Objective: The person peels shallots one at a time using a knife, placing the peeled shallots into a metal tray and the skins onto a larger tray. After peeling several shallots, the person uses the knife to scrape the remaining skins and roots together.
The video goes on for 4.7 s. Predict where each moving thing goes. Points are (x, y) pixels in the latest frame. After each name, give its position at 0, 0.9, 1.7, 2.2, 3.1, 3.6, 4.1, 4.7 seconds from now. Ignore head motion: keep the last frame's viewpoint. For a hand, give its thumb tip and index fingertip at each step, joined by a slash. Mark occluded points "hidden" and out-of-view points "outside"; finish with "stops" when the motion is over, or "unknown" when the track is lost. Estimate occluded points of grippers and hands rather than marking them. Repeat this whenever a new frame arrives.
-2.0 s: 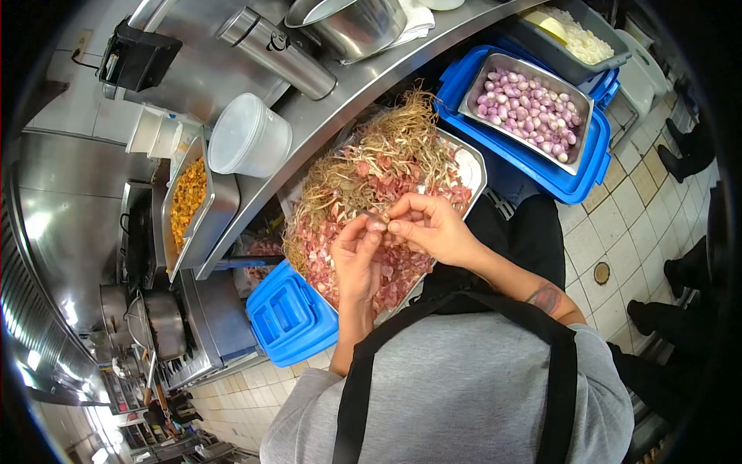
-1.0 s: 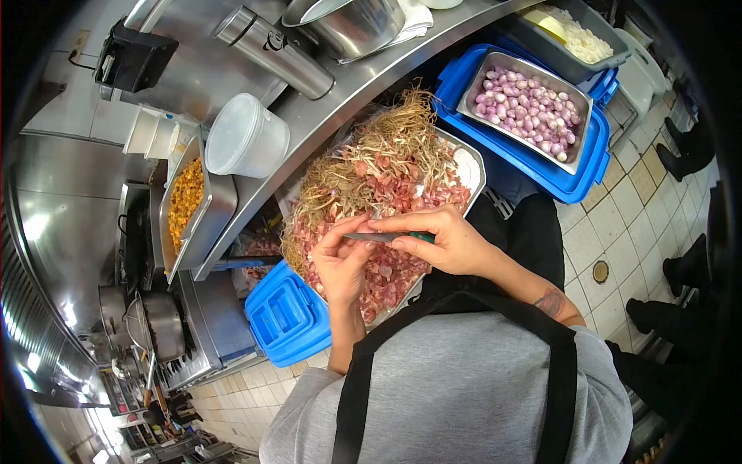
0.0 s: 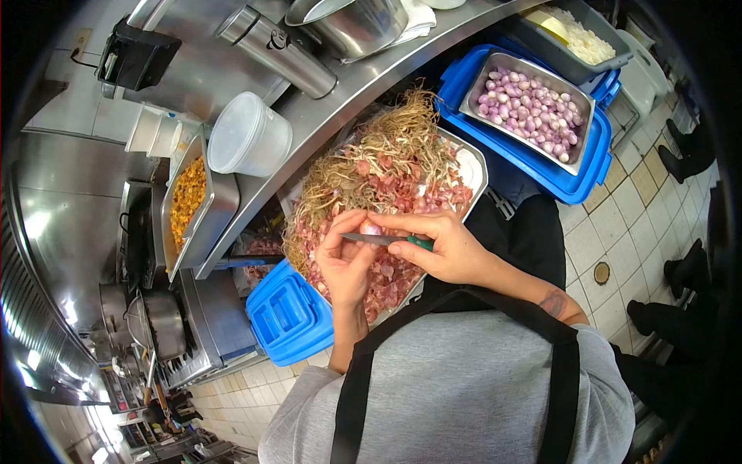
green-handled paring knife: (397, 240) (410, 224) (418, 196) (405, 234) (403, 232) (402, 232) (402, 239) (425, 193)
small purple shallot: (371, 229) (365, 222) (386, 234) (379, 226) (368, 221) (373, 229) (375, 233) (395, 238)
left hand: (378, 241)/(361, 216) (370, 231)/(355, 214) (391, 251)/(378, 219) (381, 239)/(367, 212) (376, 236)/(358, 210) (388, 239)/(359, 227) (393, 244)/(360, 236) (397, 255)/(387, 223)
right hand: (393, 248)/(376, 217) (405, 230)/(390, 205) (416, 207)/(401, 193) (409, 245)/(389, 219) (402, 239)/(388, 212) (403, 239)/(386, 217) (406, 247)/(388, 226) (425, 203)/(409, 184)

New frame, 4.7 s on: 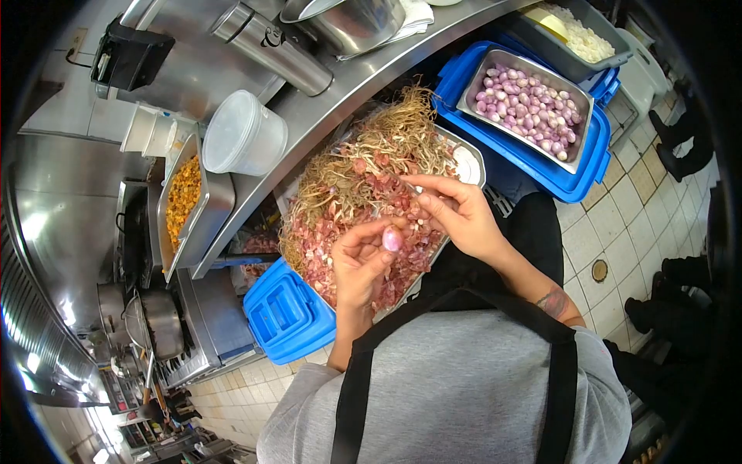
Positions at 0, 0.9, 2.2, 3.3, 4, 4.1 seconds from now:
green-handled paring knife: (422, 193) (400, 234) (399, 237) (399, 240) (404, 223) (412, 198)
small purple shallot: (392, 239) (368, 219) (372, 224) (363, 226) (376, 232) (380, 239)
left hand: (394, 256)/(384, 223) (369, 230)/(360, 210) (372, 236)/(365, 211) (358, 234)/(357, 214) (371, 243)/(368, 212) (374, 250)/(372, 217)
right hand: (422, 203)/(406, 183) (402, 241)/(384, 214) (405, 241)/(386, 219) (398, 248)/(380, 217) (410, 227)/(389, 213) (415, 209)/(397, 193)

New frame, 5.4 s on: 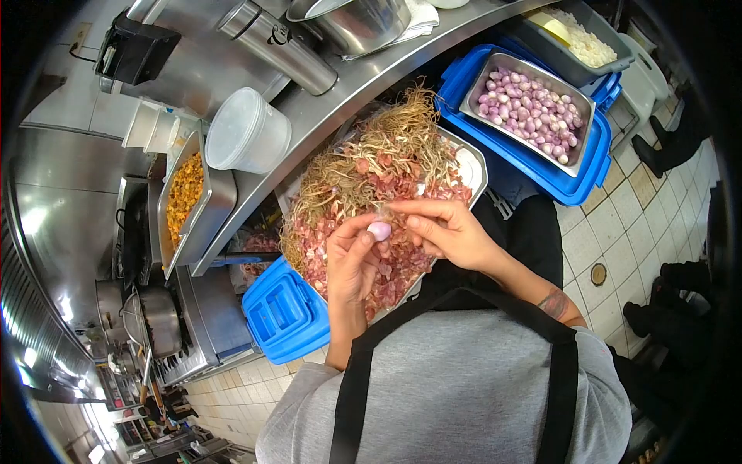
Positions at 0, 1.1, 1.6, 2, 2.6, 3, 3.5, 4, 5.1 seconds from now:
green-handled paring knife: (408, 217) (427, 194) (432, 203) (436, 210) (434, 206) (424, 211) (417, 216) (372, 238) (373, 230)
reddish-skinned shallot: hidden hidden hidden hidden hidden hidden (330, 220) (345, 234) (345, 235)
left hand: (368, 235)/(372, 214) (378, 221)/(379, 204) (558, 134)/(528, 85) (375, 202)/(374, 197) (373, 197)/(359, 175) (364, 192)/(347, 184) (339, 215)/(338, 210) (353, 236)/(342, 219) (355, 232)/(347, 224)
right hand: (410, 223)/(391, 208) (432, 204)/(424, 187) (439, 237)/(429, 214) (442, 217)/(436, 196) (441, 214)/(435, 197) (433, 218)/(427, 204) (419, 222)/(412, 212) (358, 229)/(351, 226) (367, 228)/(361, 221)

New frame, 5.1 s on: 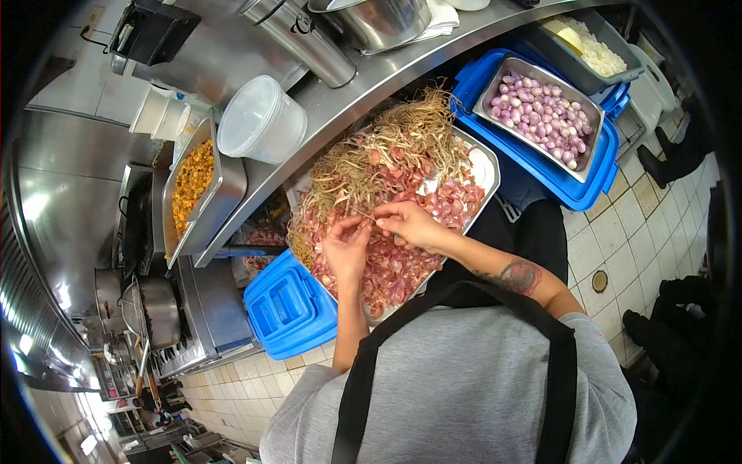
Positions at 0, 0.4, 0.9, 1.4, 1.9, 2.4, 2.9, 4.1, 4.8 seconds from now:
green-handled paring knife: (386, 225) (392, 222) (395, 217) (413, 207) (410, 227) (409, 231) (407, 237) (429, 227) (414, 236)
reddish-skinned shallot: (357, 230) (373, 222) (374, 218) (376, 219) (376, 221) (386, 226) (382, 236) (397, 227) (381, 226)
left hand: (368, 227)/(360, 218) (378, 226)/(370, 215) (378, 222)/(373, 210) (373, 225)/(369, 208) (381, 230)/(369, 207) (390, 235)/(376, 215) (388, 246)/(383, 219) (405, 239)/(393, 209) (391, 236)/(370, 213)
right hand: (380, 223)/(374, 216) (385, 214)/(382, 215) (385, 210)/(383, 211) (404, 193)/(399, 191) (407, 238)/(389, 213) (412, 238)/(398, 220) (410, 241)/(405, 230) (429, 224)/(409, 216) (416, 246)/(401, 217)

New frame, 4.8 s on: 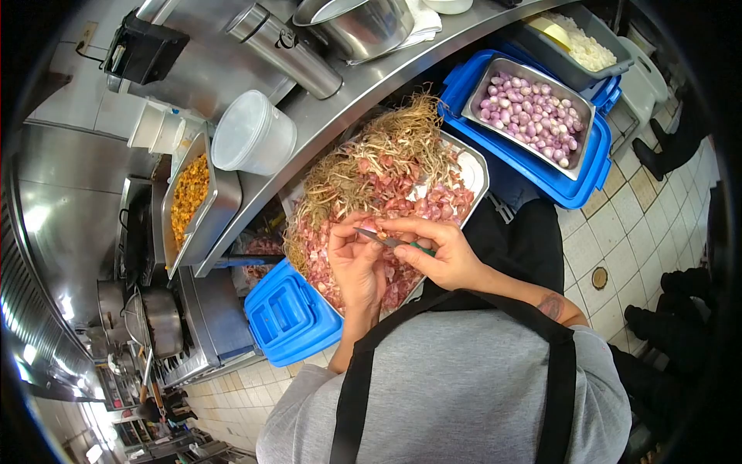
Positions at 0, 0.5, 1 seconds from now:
green-handled paring knife: (398, 242) (401, 238) (412, 223)
right hand: (399, 252)/(384, 224) (403, 246)/(386, 233) (414, 232)/(400, 212)

